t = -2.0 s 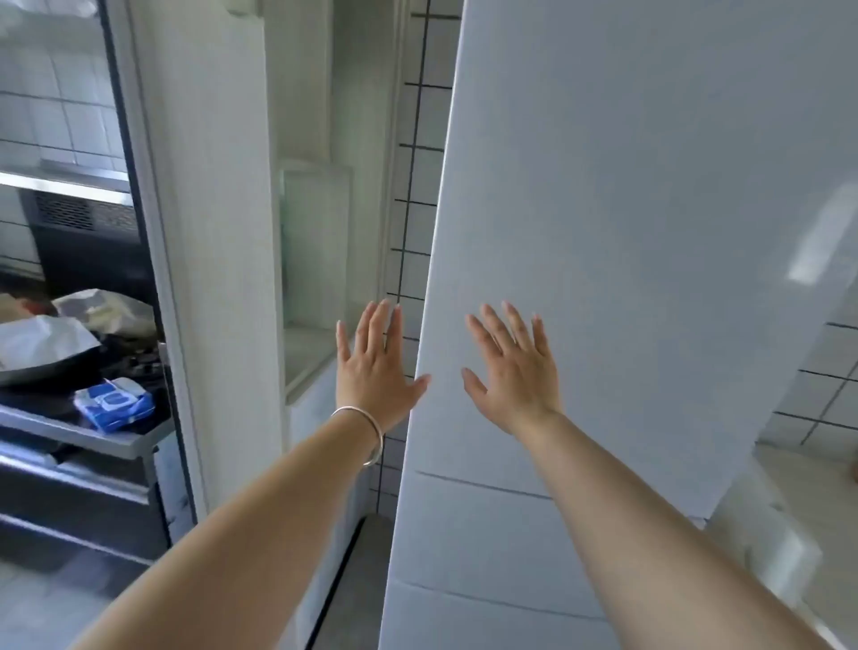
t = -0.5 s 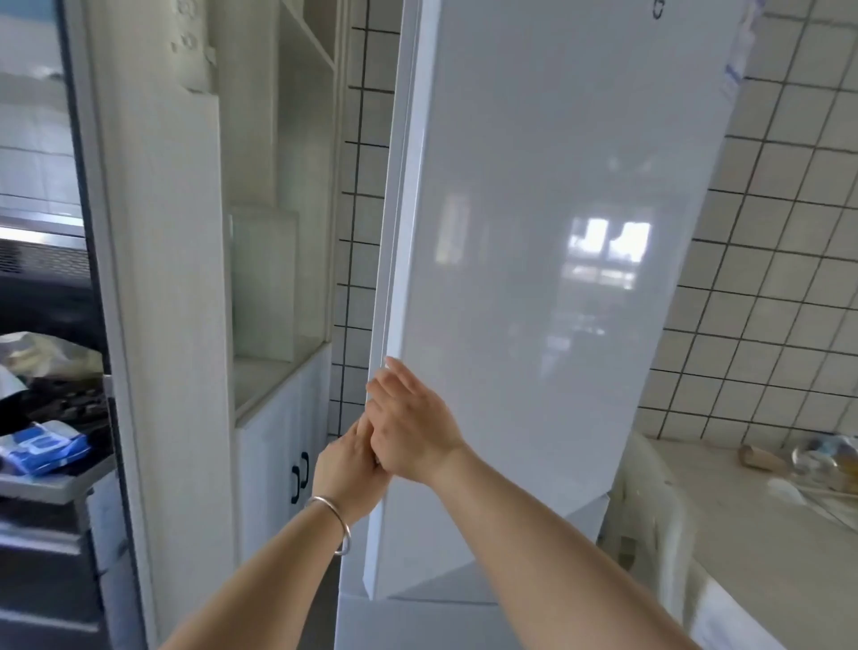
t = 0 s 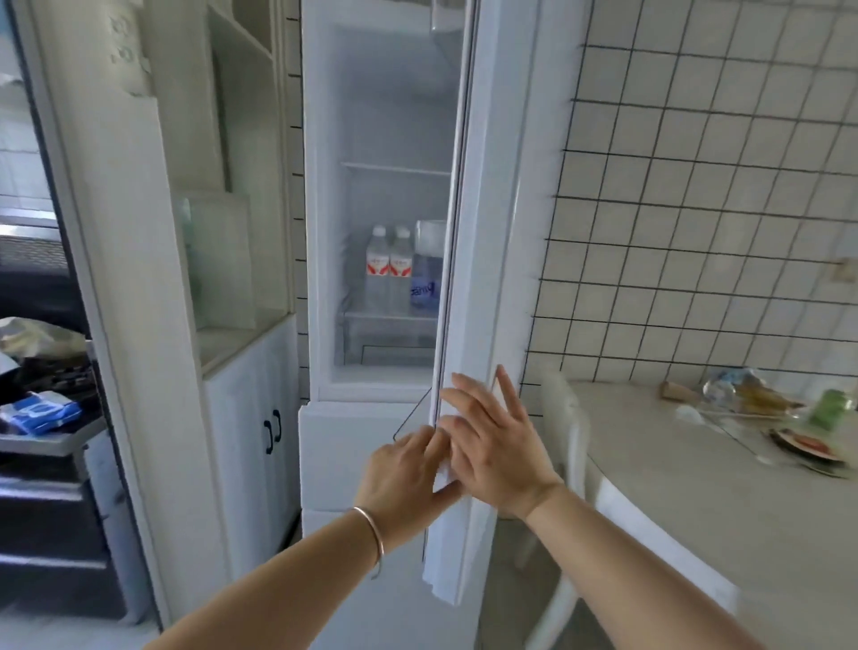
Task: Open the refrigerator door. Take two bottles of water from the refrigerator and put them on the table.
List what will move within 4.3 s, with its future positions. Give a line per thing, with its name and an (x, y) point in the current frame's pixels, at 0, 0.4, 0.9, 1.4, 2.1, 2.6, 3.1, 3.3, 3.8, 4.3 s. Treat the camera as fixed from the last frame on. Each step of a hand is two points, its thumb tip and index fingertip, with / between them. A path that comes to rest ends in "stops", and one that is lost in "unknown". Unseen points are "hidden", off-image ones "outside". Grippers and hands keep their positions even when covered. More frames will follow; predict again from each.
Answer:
white refrigerator door: (496, 268) (627, 285) (622, 283) (623, 280) (686, 298) stops
left hand: (467, 478)/(451, 454) (655, 487)/(653, 448) (751, 436)/(759, 378) (766, 427)/(776, 374) (588, 359)/(580, 325) (398, 319)/(393, 298) (384, 279)/(368, 269) (389, 265)/(364, 259) (390, 267)/(386, 264) (393, 269)/(385, 263)
right hand: (453, 433)/(448, 420) (684, 460)/(751, 415) (833, 403)/(852, 401) (823, 379)/outside (622, 341)/(625, 332) (433, 312)/(429, 312) (400, 276)/(412, 276) (391, 265)/(404, 263) (389, 277)/(406, 272) (388, 270)/(406, 267)

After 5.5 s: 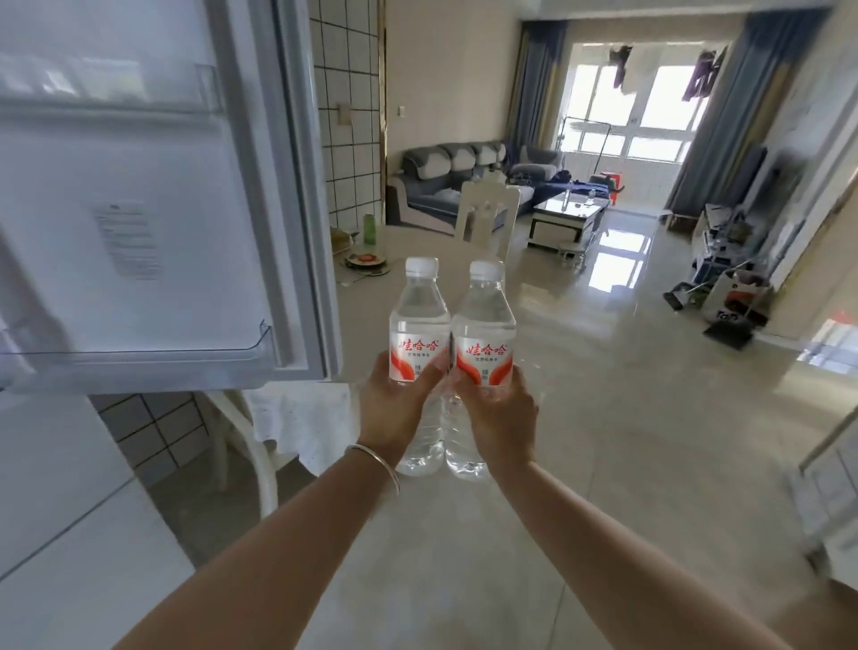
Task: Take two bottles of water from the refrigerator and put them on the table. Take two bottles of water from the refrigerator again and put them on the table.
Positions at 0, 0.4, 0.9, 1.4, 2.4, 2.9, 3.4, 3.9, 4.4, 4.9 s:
red-label water bottle with white cap: (420, 365) (447, 292) (402, 234) (324, 224) (191, 258) (187, 271) stops
red-label water bottle with white cap: (481, 369) (493, 296) (437, 235) (350, 216) (214, 262) (209, 267) stops
left hand: (450, 356)/(424, 349) (468, 281)/(450, 285) (415, 223)/(404, 233) (334, 216)/(320, 229) (195, 251)/(181, 264) (189, 266)/(176, 276) (197, 266)/(174, 276) (293, 265)/(267, 276) (374, 337)/(354, 348) (391, 460)/(362, 494)
right hand: (450, 367)/(483, 357) (473, 291)/(489, 294) (422, 234)/(432, 238) (343, 222)/(348, 224) (211, 277)/(214, 266) (205, 282)/(207, 268) (230, 264)/(236, 254) (308, 274)/(302, 268) (383, 323)/(357, 318) (403, 429)/(346, 420)

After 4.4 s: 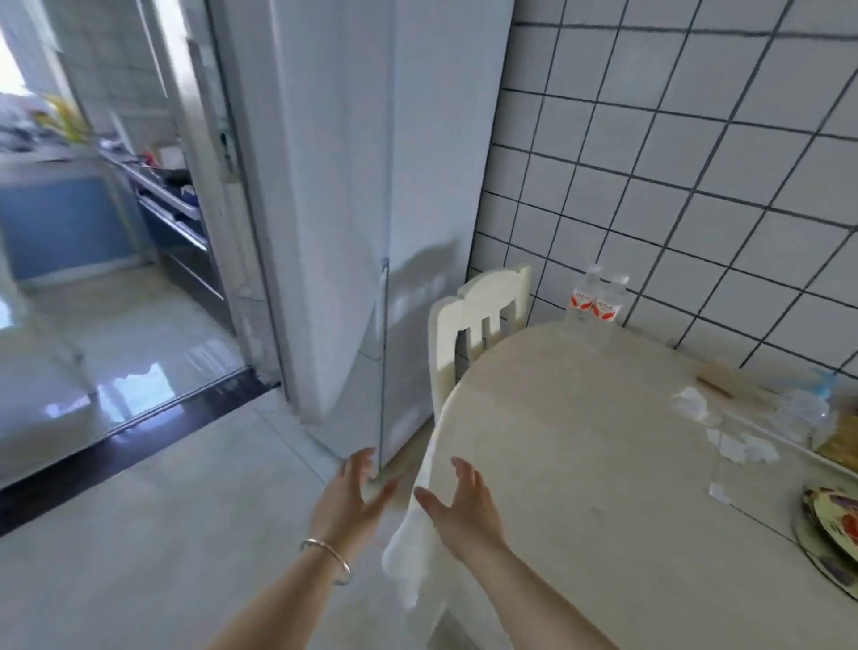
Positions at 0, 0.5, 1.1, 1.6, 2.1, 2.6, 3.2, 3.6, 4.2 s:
red-label water bottle with white cap: hidden (352, 108) (352, 108) (352, 108) (352, 108) (352, 108) (351, 110) (344, 107) (289, 118)
red-label water bottle with white cap: hidden (369, 112) (369, 112) (369, 112) (369, 112) (369, 112) (371, 116) (366, 120) (310, 134)
left hand: (396, 475)/(374, 447) outside (57, 196)/(61, 187) (191, 153)/(194, 147) (295, 131)/(301, 129) (352, 109)/(346, 96) (347, 91)/(356, 99) (333, 90)/(348, 97) (282, 109)/(292, 109)
right hand: (417, 483)/(454, 451) (31, 425)/(116, 382) (107, 202)/(157, 195) (226, 163)/(260, 163) (309, 141)/(337, 143) (357, 94)/(368, 83) (351, 86)/(367, 77) (335, 107)/(355, 95) (278, 106)/(300, 112)

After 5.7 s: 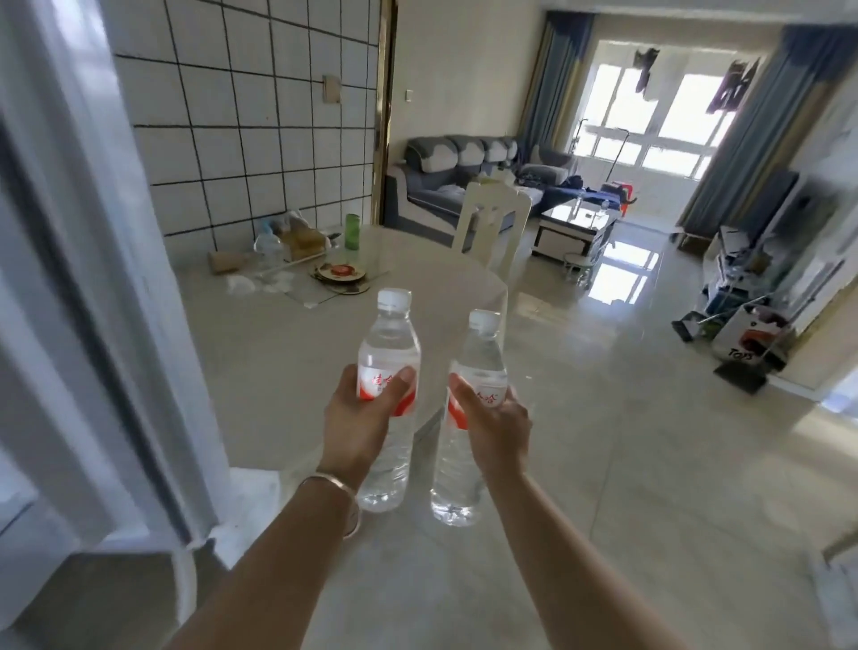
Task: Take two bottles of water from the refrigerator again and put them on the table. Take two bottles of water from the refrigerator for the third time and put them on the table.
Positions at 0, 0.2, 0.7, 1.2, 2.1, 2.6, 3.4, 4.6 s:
red-label water bottle with white cap: (387, 398) (380, 336) (343, 271) (255, 264) (170, 258) (173, 256) (173, 256) hidden
red-label water bottle with white cap: (471, 415) (456, 346) (389, 267) (290, 257) (198, 250) (199, 250) (199, 250) hidden
left hand: (406, 367)/(392, 367) (396, 311)/(382, 318) (354, 254)/(337, 264) (261, 255)/(250, 261) (183, 255)/(158, 257) (185, 260)/(151, 272) (288, 294)/(243, 300) unknown
right hand: (454, 375)/(467, 381) (440, 314)/(454, 325) (377, 250)/(381, 262) (274, 247)/(281, 258) (187, 257)/(190, 247) (202, 262)/(211, 253) (300, 280)/(289, 267) outside

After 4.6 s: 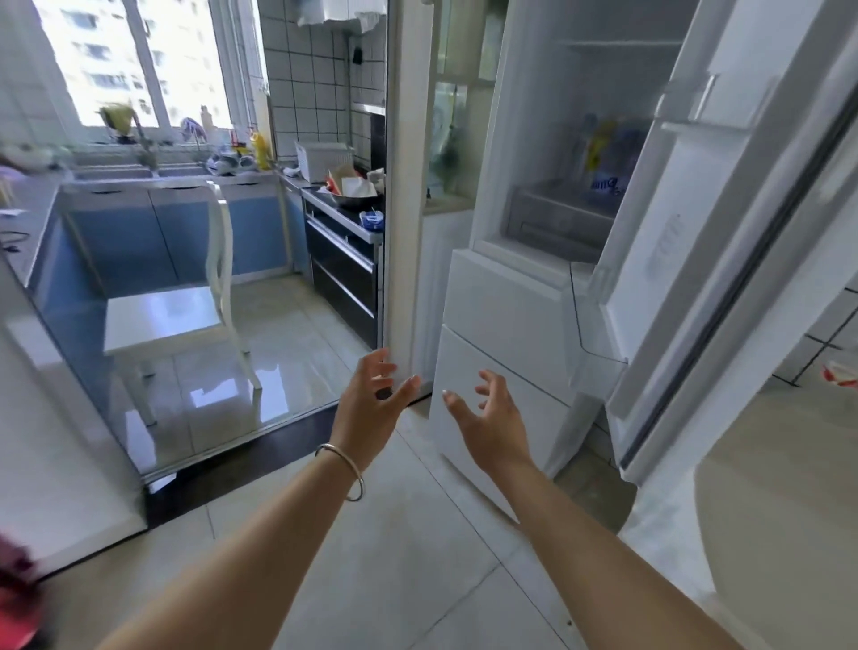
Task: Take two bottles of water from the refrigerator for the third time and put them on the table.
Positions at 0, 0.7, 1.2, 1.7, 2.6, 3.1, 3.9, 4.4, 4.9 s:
blue Ganten water bottle: (603, 174) (603, 174) (603, 174) (603, 174) (614, 169) (584, 148) (528, 250) (577, 405) outside
blue Ganten water bottle: hidden (632, 171) (632, 171) (632, 171) (642, 181) (612, 162) (533, 278) (580, 485) outside
left hand: (417, 377)/(391, 350) (450, 237)/(442, 225) (494, 201)/(494, 194) (560, 187)/(559, 177) (621, 175)/(618, 163) (594, 153)/(588, 143) (520, 237)/(560, 253) (583, 412)/(607, 403) outside
right hand: (446, 388)/(480, 367) (463, 240)/(487, 240) (509, 204)/(533, 207) (585, 183)/(607, 179) (622, 179)/(646, 178) (594, 157)/(614, 158) (523, 253)/(553, 277) (578, 440)/(599, 492) outside

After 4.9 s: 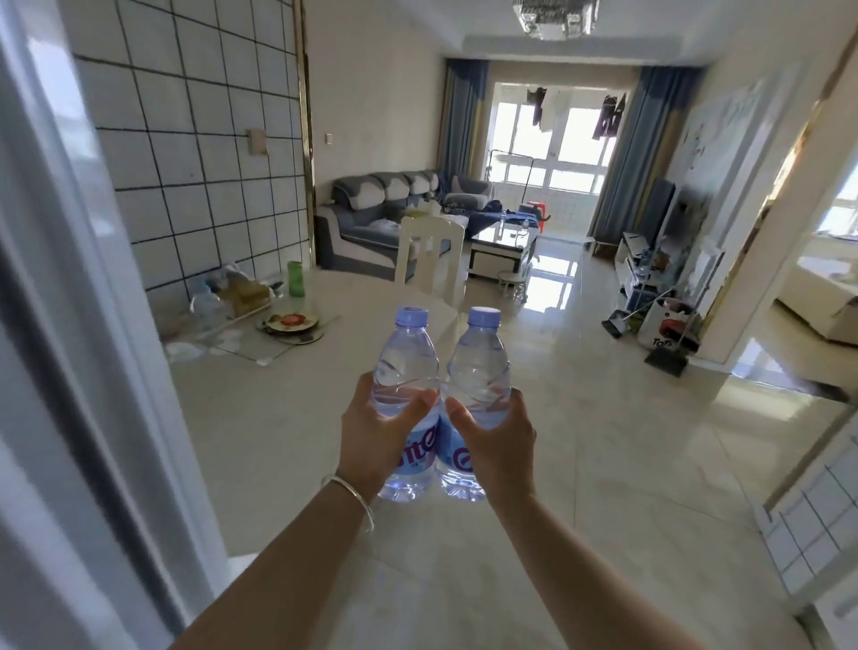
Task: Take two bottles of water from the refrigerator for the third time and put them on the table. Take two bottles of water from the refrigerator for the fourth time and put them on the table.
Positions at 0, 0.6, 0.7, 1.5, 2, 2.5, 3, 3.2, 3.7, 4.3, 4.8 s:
blue Ganten water bottle: (406, 402) (334, 318) (318, 309) (108, 345) (37, 381) (26, 400) stops
blue Ganten water bottle: (475, 402) (372, 309) (352, 300) (148, 326) (79, 357) (66, 370) (71, 378) stops
left hand: (429, 393)/(403, 378) (348, 310)/(333, 304) (335, 298)/(313, 298) (129, 331)/(99, 338) (64, 363)/(24, 375) (54, 390)/(6, 387) (57, 377)/outside (58, 361)/outside (213, 339)/(174, 344) (363, 438)/(337, 459) outside
right hand: (445, 396)/(482, 379) (356, 313)/(374, 307) (336, 305)/(352, 298) (135, 339)/(146, 325) (64, 371)/(77, 357) (53, 385)/(65, 368) (78, 383)/(97, 359) (101, 352)/(117, 334) (235, 327)/(225, 310) (358, 426)/(318, 408) outside

